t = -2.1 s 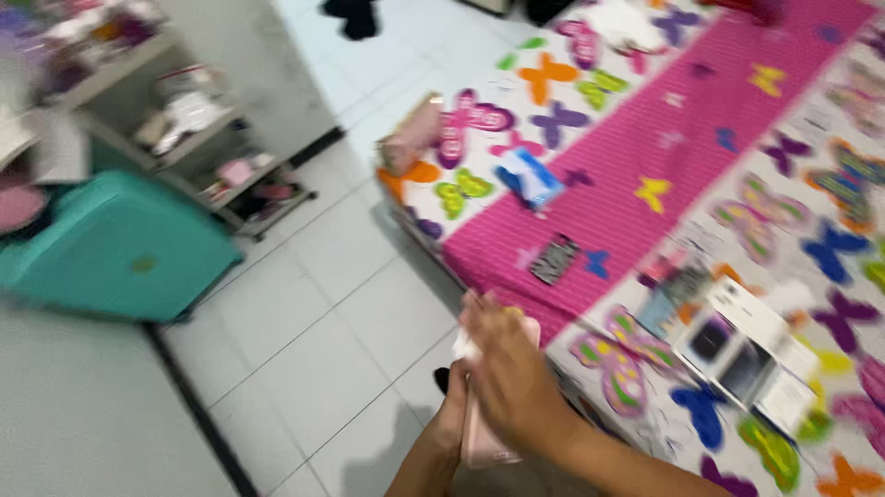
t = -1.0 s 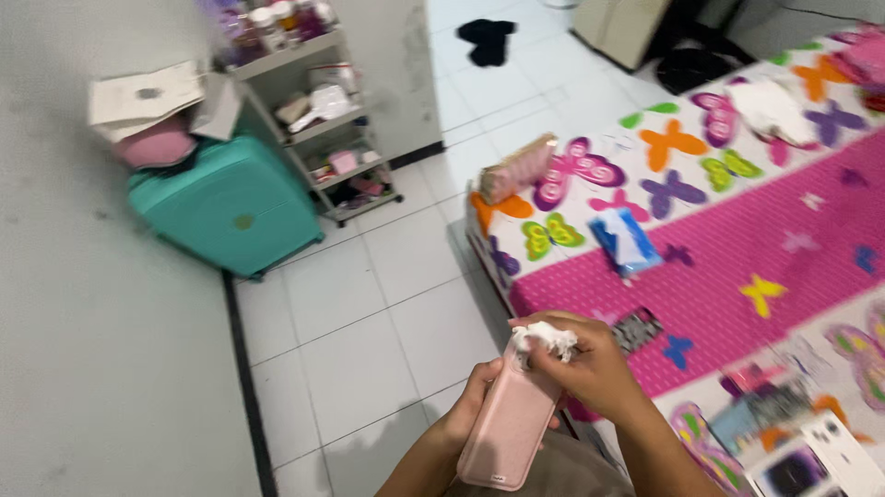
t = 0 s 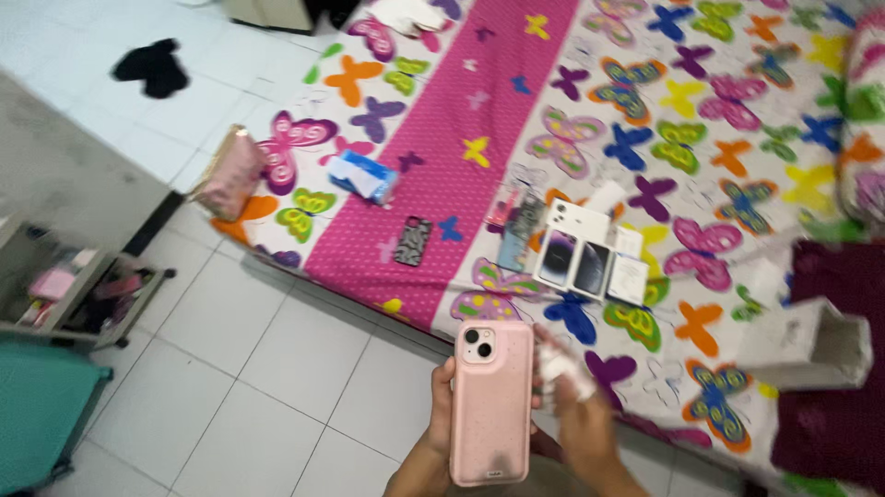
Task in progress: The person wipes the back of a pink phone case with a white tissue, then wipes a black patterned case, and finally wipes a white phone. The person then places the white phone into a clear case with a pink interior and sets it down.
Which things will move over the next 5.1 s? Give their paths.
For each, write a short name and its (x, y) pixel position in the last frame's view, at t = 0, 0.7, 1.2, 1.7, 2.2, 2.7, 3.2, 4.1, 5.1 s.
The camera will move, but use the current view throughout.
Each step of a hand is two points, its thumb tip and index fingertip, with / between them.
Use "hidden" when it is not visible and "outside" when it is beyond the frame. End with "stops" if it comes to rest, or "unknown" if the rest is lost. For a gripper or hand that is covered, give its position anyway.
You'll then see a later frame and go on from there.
phone in pink case: (492, 403) (612, 353) (657, 333) (691, 315) (706, 314) (701, 317) (699, 315) (688, 310) (680, 312)
crumpled white tissue: (561, 370) (695, 330) (739, 322) (772, 276) (769, 280) (772, 282) (766, 281) (763, 290) (756, 287)
left hand: (447, 355)/(526, 354) (568, 292)/(659, 321) (624, 280)/(683, 295) (663, 260)/(739, 296) (678, 259)/(754, 282) (673, 261)/(749, 284) (669, 258)/(744, 280) (656, 255)/(711, 271) (650, 254)/(722, 278)
right hand: (556, 367)/(538, 329) (704, 326)/(700, 310) (733, 337)/(726, 308) (760, 287)/(745, 251) (755, 284)/(746, 257) (757, 286)/(747, 262) (759, 285)/(747, 257) (755, 315)/(734, 238) (735, 286)/(719, 246)

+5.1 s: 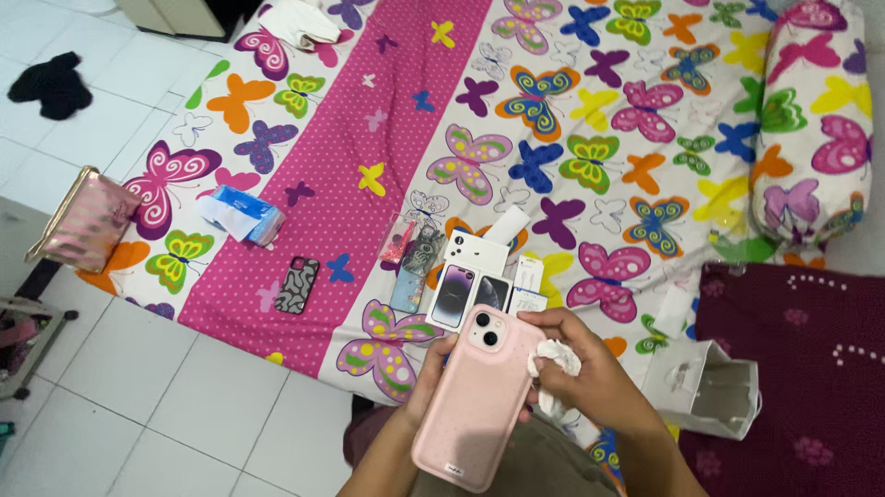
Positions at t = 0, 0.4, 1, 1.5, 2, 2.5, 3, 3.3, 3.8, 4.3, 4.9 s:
phone in pink case: (477, 398) (431, 394) (355, 340) (319, 339) (306, 324) (290, 317) (308, 328) (296, 327) (282, 329) (280, 334) (333, 342)
crumpled white tissue: (555, 370) (578, 342) (392, 327) (353, 315) (315, 346) (327, 352) (307, 341) (306, 343) (306, 321) (279, 371) (313, 351)
left hand: (451, 330)/(529, 356) (409, 328)/(487, 349) (343, 283)/(398, 316) (307, 280)/(367, 315) (285, 269)/(357, 295) (264, 251)/(350, 280) (281, 269)/(358, 295) (268, 268)/(351, 291) (257, 267)/(341, 289) (261, 273)/(342, 297) (319, 294)/(373, 323)
right hand: (536, 368)/(524, 321) (564, 327)/(562, 311) (383, 336)/(393, 320) (346, 319)/(350, 307) (323, 330)/(323, 322) (322, 349)/(325, 338) (304, 336)/(307, 320) (306, 334)/(308, 316) (306, 325)/(309, 311) (278, 372)/(283, 361) (312, 334)/(310, 321)

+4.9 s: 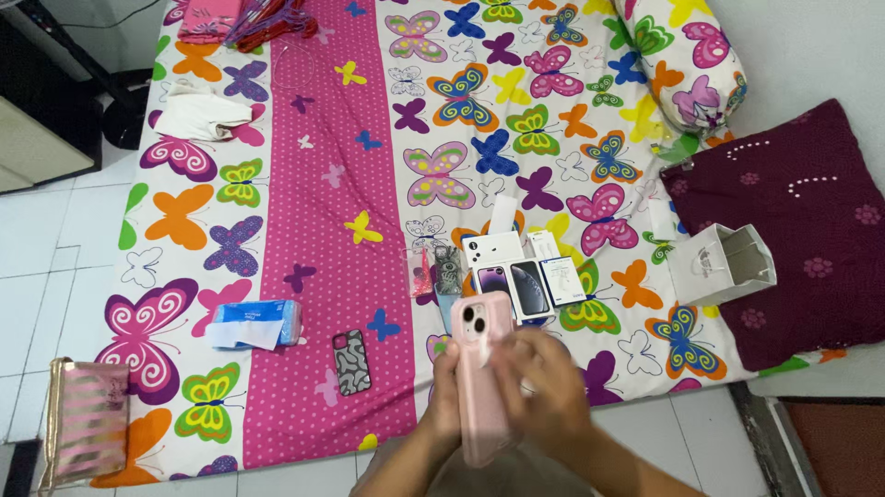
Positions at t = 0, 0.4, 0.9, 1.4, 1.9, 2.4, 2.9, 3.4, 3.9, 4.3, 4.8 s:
phone in pink case: (483, 376) (483, 362) (467, 343) (489, 380) (486, 382) (485, 380) (485, 388) (485, 386) (484, 383) (484, 385) (489, 378)
crumpled white tissue: (520, 378) (467, 400) (492, 410) (547, 357) (546, 386) (542, 397) (541, 393) (541, 390) (548, 398) (550, 341) (551, 329)
left hand: (445, 340)/(504, 339) (442, 334)/(503, 328) (415, 316)/(484, 300) (446, 327)/(513, 332) (450, 326)/(513, 326) (450, 323)/(517, 327) (453, 330)/(511, 333) (451, 329)/(515, 334) (450, 326)/(516, 330) (449, 330)/(521, 337) (452, 330)/(513, 340)
right hand: (501, 366)/(502, 354) (474, 402)/(469, 388) (487, 399)/(480, 398) (526, 358)/(530, 343) (529, 387)/(528, 372) (527, 401)/(531, 392) (528, 390)/(533, 381) (531, 388)/(533, 377) (536, 399)/(533, 393) (554, 340)/(554, 314) (553, 341)/(554, 312)

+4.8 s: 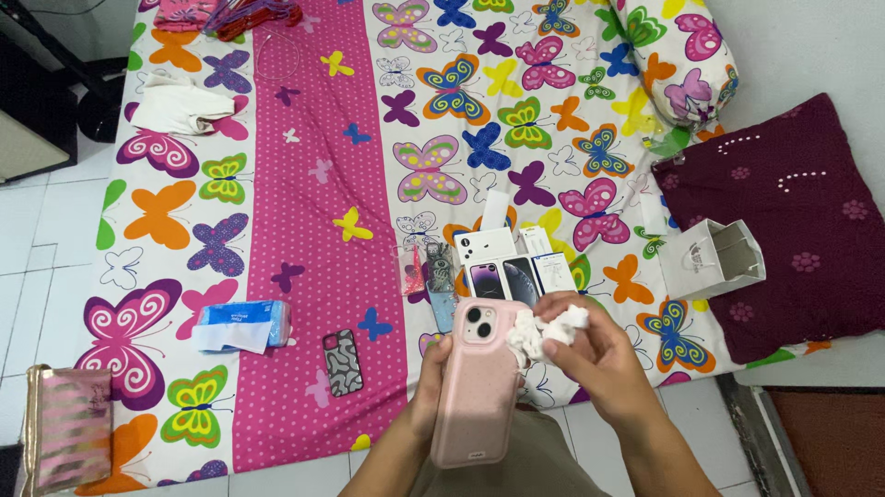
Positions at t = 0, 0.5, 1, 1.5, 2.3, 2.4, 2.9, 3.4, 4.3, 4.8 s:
phone in pink case: (480, 382) (486, 390) (485, 391) (484, 391) (551, 359) (556, 343) (570, 305) (539, 280) (565, 299) (547, 284)
crumpled white tissue: (543, 334) (549, 341) (553, 339) (556, 339) (615, 304) (642, 281) (602, 257) (564, 256) (592, 232) (567, 282)
left hand: (442, 334)/(503, 342) (456, 344)/(511, 352) (456, 347)/(513, 360) (451, 340)/(513, 349) (509, 308)/(571, 313) (507, 294)/(580, 298) (512, 268)/(567, 254) (492, 257)/(533, 234) (521, 260)/(570, 251) (491, 249)/(547, 227)
right hand: (545, 347)/(546, 316) (543, 346)/(532, 329) (542, 349)/(531, 332) (549, 348)/(533, 327) (611, 308)/(592, 305) (638, 285)/(621, 272) (612, 273)/(602, 238) (584, 284)/(580, 239) (588, 254)/(596, 234) (579, 272)/(581, 257)

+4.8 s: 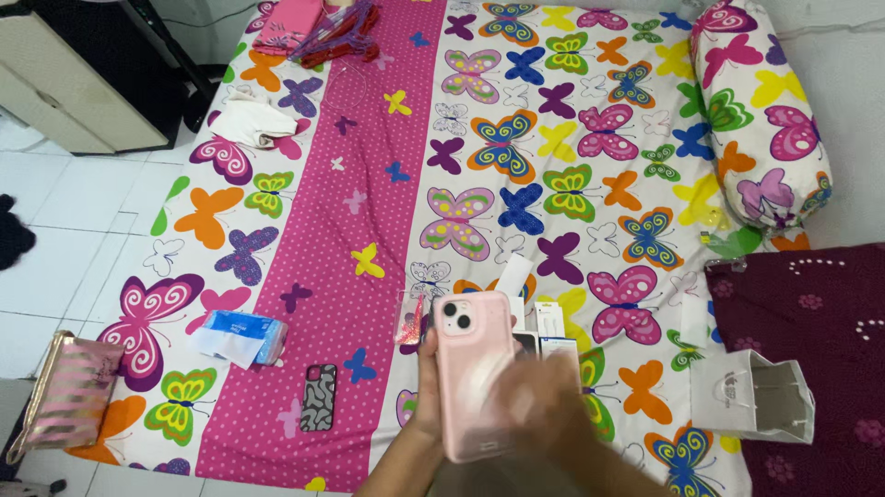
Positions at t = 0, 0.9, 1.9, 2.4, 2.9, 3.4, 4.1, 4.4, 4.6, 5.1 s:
phone in pink case: (476, 376) (495, 386) (487, 384) (476, 373) (454, 388) (435, 431) (340, 470) (326, 474) (329, 475) (348, 477)
crumpled white tissue: (495, 380) (539, 355) (517, 365) (496, 404) (476, 440) (444, 436) (391, 430) (375, 440) (371, 474) (384, 484)
left hand: (424, 326)/(496, 313) (456, 342)/(514, 347) (449, 335)/(505, 331) (432, 325)/(494, 317) (396, 352)/(465, 333) (377, 398)/(453, 372) (309, 401)/(391, 395) (307, 402)/(382, 407) (312, 399)/(385, 405) (330, 403)/(398, 411)
right hand: (512, 371)/(516, 357) (516, 355)/(521, 335) (497, 370)/(498, 359) (481, 387)/(480, 376) (493, 458)/(488, 447) (460, 446)/(451, 439) (385, 443)/(388, 429) (363, 457)/(372, 450) (368, 490)/(367, 476) outside/(380, 486)

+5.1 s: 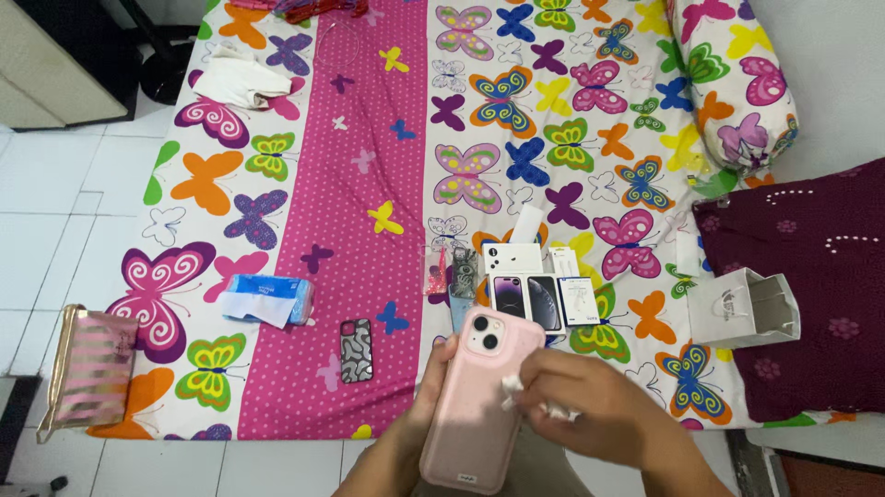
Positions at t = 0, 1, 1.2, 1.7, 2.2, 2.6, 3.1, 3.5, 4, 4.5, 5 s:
phone in pink case: (480, 400) (435, 370) (443, 395) (428, 332) (429, 327) (429, 327) (429, 327) (429, 327) (429, 327) (429, 327) hidden
crumpled white tissue: (532, 398) (491, 427) (483, 417) (468, 399) (457, 385) (421, 394) (523, 319) (522, 380) (559, 295) (532, 304) (535, 363)
black patterned phone case: (355, 351) (355, 351) (355, 351) (355, 351) (380, 331) (435, 378) (518, 353) (542, 311) (565, 340) (527, 298) (506, 312)
left hand: (444, 338)/(506, 342) (396, 344)/(439, 344) (411, 375)/(444, 377) (429, 338)/(411, 328) (394, 355)/(374, 357) (403, 409)/(432, 421) (488, 392)/(509, 372) (482, 340)/(525, 329) (522, 380)/(511, 338) (490, 342)/(486, 301) (472, 354)/(456, 323)
right hand: (536, 412)/(532, 398) (488, 401)/(478, 399) (461, 404)/(451, 403) (435, 357)/(439, 367) (449, 372)/(450, 369) (422, 432)/(415, 399) (502, 392)/(509, 340) (539, 404)/(528, 387) (561, 301)/(561, 282) (543, 323)/(537, 291) (541, 388)/(536, 360)

